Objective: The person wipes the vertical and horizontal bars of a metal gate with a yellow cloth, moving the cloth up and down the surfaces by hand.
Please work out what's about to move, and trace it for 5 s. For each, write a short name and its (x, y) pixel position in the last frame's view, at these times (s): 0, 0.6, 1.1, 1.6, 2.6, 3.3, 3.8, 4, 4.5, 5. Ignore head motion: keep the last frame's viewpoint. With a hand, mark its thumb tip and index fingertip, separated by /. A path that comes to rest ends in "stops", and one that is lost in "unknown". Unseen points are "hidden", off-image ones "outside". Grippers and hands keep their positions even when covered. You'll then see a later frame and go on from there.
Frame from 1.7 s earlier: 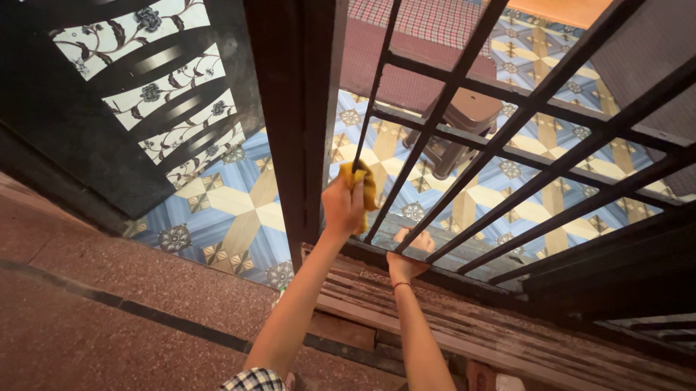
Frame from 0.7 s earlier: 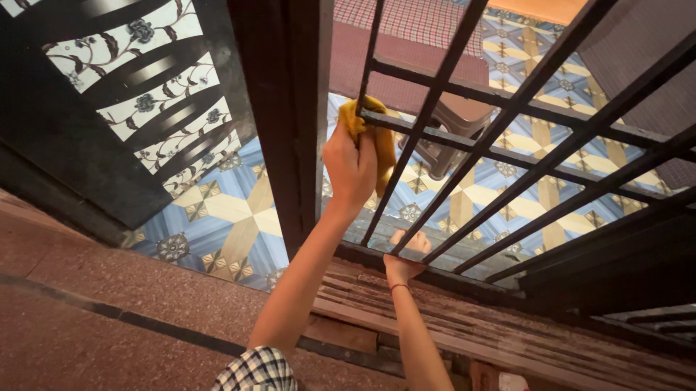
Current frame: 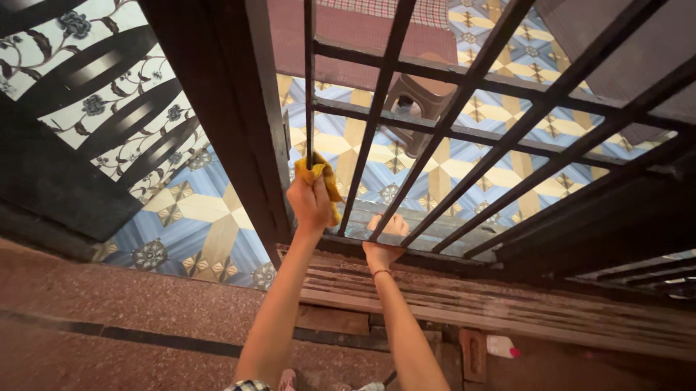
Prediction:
yellow cloth: (322, 177) (333, 191) (327, 218) (416, 262) (493, 205) (479, 201) (440, 227) (465, 251) (547, 208) (557, 192)
left hand: (317, 170)/(321, 161) (332, 179)/(326, 175) (328, 232)/(326, 229) (428, 270)/(415, 262) (379, 147)/(382, 150) (376, 146)/(377, 146) stops
right hand: (379, 218)/(379, 218) (370, 247)/(378, 226) (378, 257)/(376, 243) (409, 267)/(408, 257) (527, 201)/(512, 180) (505, 175)/(498, 171) (451, 228)/(450, 220) (493, 260)/(480, 245) (535, 208)/(561, 195) (602, 151)/(583, 152)

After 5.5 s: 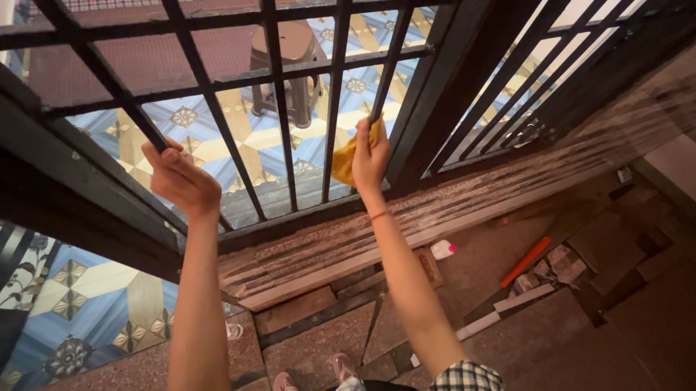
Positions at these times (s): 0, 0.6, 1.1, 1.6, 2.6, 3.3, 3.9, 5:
yellow cloth: (350, 155) (339, 192) (347, 207) (294, 107) (307, 202) (415, 86) (393, 109) (376, 165)
right hand: (363, 123)/(357, 122) (346, 169)/(349, 164) (340, 215)/(348, 199) (306, 90)/(313, 66) (318, 198)/(317, 189) (463, 83)/(452, 62) (433, 67)/(415, 53) (401, 146)/(381, 148)

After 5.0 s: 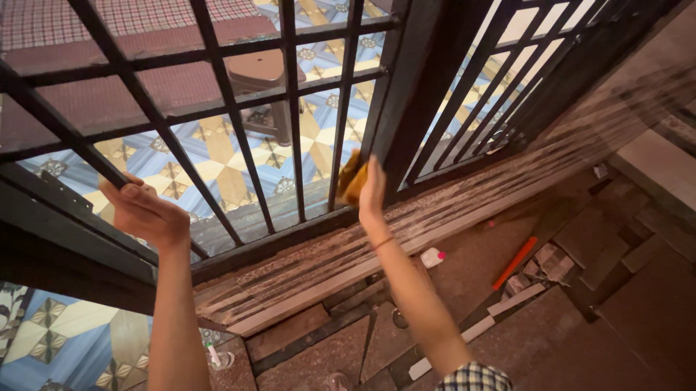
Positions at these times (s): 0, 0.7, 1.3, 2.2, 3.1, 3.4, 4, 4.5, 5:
yellow cloth: (352, 178) (350, 161) (382, 226) (429, 106) (458, 31) (449, 46) (456, 58) (457, 34) (465, 39)
left hand: (122, 187)/(138, 185) (119, 189)/(134, 184) (114, 185)/(127, 180) (112, 185)/(121, 180) (108, 188)/(118, 184) (106, 187)/(118, 183) (109, 184)/(119, 182) (111, 187)/(121, 183) (99, 197)/(103, 184)
right hand: (375, 158)/(356, 161) (363, 148)/(355, 136) (388, 197)/(395, 208) (427, 117)/(435, 77) (413, 36)/outside (406, 55)/(441, 15) (408, 65)/(446, 35) (401, 50)/(442, 11) (412, 56)/(450, 19)

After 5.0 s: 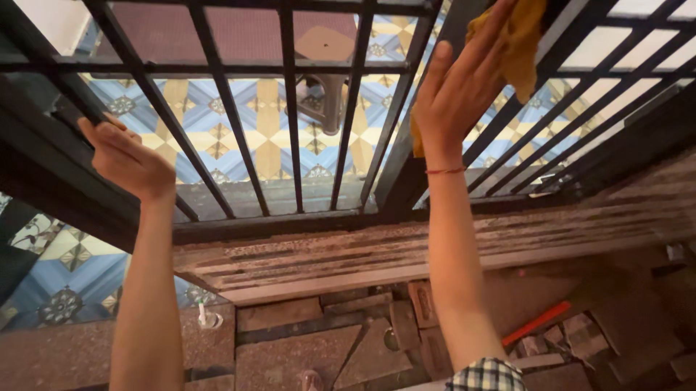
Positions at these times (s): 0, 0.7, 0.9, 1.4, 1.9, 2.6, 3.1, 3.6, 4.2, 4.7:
yellow cloth: (513, 43) (433, 187) (422, 193) (440, 176) (549, 33) (418, 163) (383, 210) (383, 213) (474, 86) (467, 88)
left hand: (101, 127)/(113, 118) (104, 131)/(128, 142) (93, 128)/(96, 114) (98, 129)/(123, 131) (107, 123)/(121, 124) (111, 133)/(130, 129) (109, 127)/(112, 110) (111, 123)/(122, 118) (118, 125)/(132, 118) (109, 116)/(130, 118)
right hand: (447, 52)/(502, 16) (393, 187)/(420, 171) (387, 196)/(412, 183) (397, 181)/(432, 164) (500, 46)/outside (494, 124)/(497, 106) (434, 181)/(434, 176) (433, 185)/(422, 181) (565, 57)/(579, 23) (567, 18)/outside

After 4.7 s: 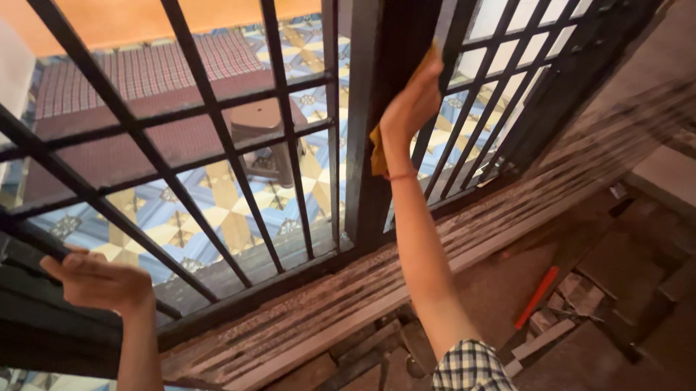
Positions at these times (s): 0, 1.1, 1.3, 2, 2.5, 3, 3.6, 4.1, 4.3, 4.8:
yellow cloth: (386, 136) (369, 240) (367, 223) (380, 66) (356, 181) (359, 239) (382, 132) (370, 162) (361, 204) (387, 213)
left hand: (67, 260)/(87, 254) (78, 253)/(89, 250) (77, 253)/(89, 249) (72, 259)/(80, 253) (79, 266)/(85, 254) (89, 271)/(97, 258) (84, 264)/(91, 251) (86, 264)/(94, 253) (82, 262)/(90, 254) (72, 264)/(80, 256)
right hand: (436, 72)/(434, 47) (396, 215)/(391, 204) (365, 230)/(377, 207) (359, 92)/(359, 67) (344, 198)/(345, 180) (354, 258)/(350, 246) (358, 148)/(362, 133) (357, 190)/(361, 178) (350, 219)/(344, 206) (368, 211)/(389, 190)

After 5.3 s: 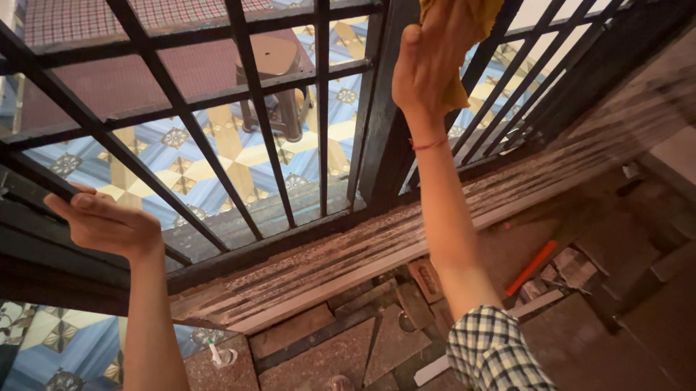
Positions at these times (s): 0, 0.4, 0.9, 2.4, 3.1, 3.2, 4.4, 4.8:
yellow cloth: (465, 33) (450, 51) (428, 93) (414, 144) (380, 197) (371, 208) (404, 162) (387, 184)
left hand: (76, 201)/(95, 196) (74, 198)/(85, 189) (79, 197)/(81, 181) (85, 199)/(42, 185) (90, 197)/(73, 180) (87, 195)/(88, 180) (444, 320)/(467, 278) (419, 84)/(449, 63)
right hand: (414, 46)/outside (405, 66)/(449, 15) (394, 93)/(439, 62) (430, 136)/(455, 111) (421, 170)/(419, 149) (416, 178)/(411, 160) (457, 132)/(423, 105) (431, 144)/(400, 131)

